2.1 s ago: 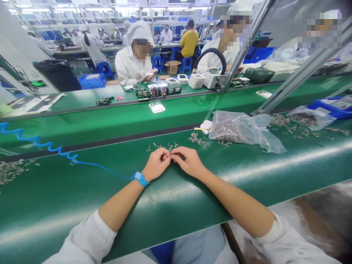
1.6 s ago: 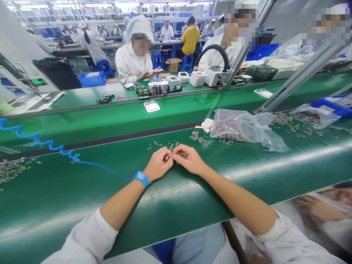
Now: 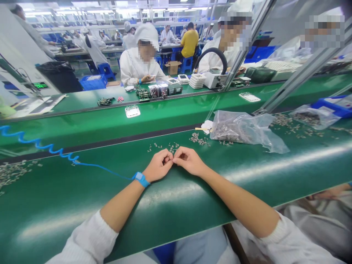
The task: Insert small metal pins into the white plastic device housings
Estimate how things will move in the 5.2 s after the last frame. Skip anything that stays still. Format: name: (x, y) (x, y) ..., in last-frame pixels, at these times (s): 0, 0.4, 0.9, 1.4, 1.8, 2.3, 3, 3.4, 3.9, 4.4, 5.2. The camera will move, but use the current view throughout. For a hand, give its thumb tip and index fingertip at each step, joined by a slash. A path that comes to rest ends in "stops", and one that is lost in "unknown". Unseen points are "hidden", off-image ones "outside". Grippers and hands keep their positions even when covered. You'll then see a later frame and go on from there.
right hand: (172, 160)/(176, 160) (172, 160)/(173, 156) (173, 158)/(174, 155) (172, 159)/(173, 158) (173, 160)/(174, 158) (172, 159)/(175, 158) (172, 159)/(175, 156) (172, 159)/(175, 156) (172, 160)/(174, 155) (171, 161)/(173, 156) (181, 157)/(177, 157)

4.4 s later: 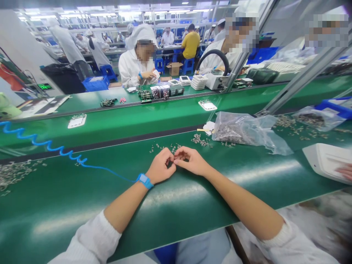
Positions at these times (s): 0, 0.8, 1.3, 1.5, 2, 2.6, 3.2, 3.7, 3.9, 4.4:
white plastic device housing: (329, 162) (329, 162) (264, 191) (227, 202) (178, 223) (163, 228) (167, 223) (163, 224) (164, 223) (165, 228)
left hand: (173, 163)/(171, 163) (173, 161)/(173, 159) (172, 162)/(170, 164) (178, 179)/(173, 180) (175, 194)/(170, 190) (165, 191)/(160, 189) (166, 193)/(165, 191) (169, 193)/(162, 190) stops
right hand: (174, 162)/(175, 157) (183, 157)/(179, 158) (256, 187)/(251, 184) (216, 187)/(213, 187) (189, 181)/(185, 182) (172, 191)/(173, 195) (174, 190)/(172, 190) (178, 194)/(176, 196) stops

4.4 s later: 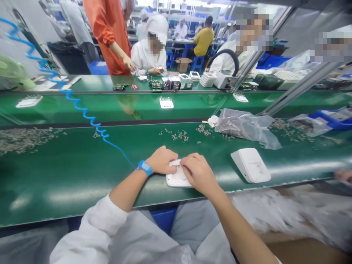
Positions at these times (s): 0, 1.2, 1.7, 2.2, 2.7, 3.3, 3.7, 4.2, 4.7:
white plastic device housing: (180, 175) (185, 160) (181, 152) (181, 149) (182, 152) (183, 152) (183, 151) (183, 152) (181, 149)
left hand: (176, 167)/(171, 165) (174, 161)/(167, 163) (173, 156)/(167, 159) stops
right hand: (186, 165)/(182, 166) (201, 142)/(199, 139) (205, 139)/(202, 141) (201, 141)/(199, 142) (215, 136)/(212, 132) (214, 130)/(212, 130) (211, 126)/(209, 126) (212, 126)/(211, 127) (206, 123)/(204, 124)

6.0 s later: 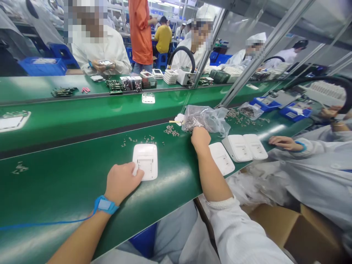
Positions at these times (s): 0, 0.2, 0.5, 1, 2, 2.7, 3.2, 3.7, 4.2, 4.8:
white plastic device housing: (145, 161) (145, 160) (147, 161) (144, 168) (143, 172) stops
left hand: (137, 169)/(131, 178) (137, 169)/(131, 177) (140, 165)/(133, 174) (136, 168)/(138, 152) (136, 171)/(136, 155) stops
right hand: (194, 133)/(192, 132) (189, 131)/(188, 131) (161, 139)/(160, 134) (151, 151)/(147, 146) (165, 140)/(164, 140) (191, 130)/(188, 131) (181, 134)/(179, 133) (203, 135)/(197, 132) (197, 136)/(192, 134) (196, 136)/(194, 135)

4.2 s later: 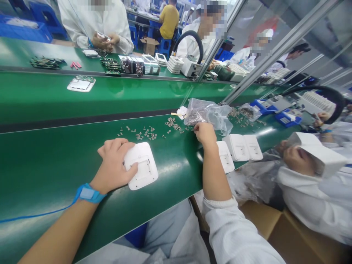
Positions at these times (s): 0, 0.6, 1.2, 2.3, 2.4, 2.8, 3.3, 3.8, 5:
white plastic device housing: (141, 166) (141, 166) (142, 166) (142, 169) (142, 169) (142, 169) (142, 169) (142, 169) (136, 160)
small metal pin: hidden hidden hidden hidden hidden hidden (10, 159) (135, 155) (140, 152)
left hand: (136, 162)/(135, 148) (136, 162)/(135, 148) (136, 162)/(136, 148) (50, 150)/(55, 146) outside outside (20, 156)/(21, 158) (135, 156)/(132, 158) (123, 157)/(124, 150)
right hand: (198, 132)/(193, 129) (198, 132)/(195, 131) (188, 122)/(188, 121) (169, 144)/(170, 141) (170, 143)/(171, 140) (170, 140)/(173, 137) (162, 135)/(160, 135) (137, 159)/(134, 158) (144, 152)/(141, 155)

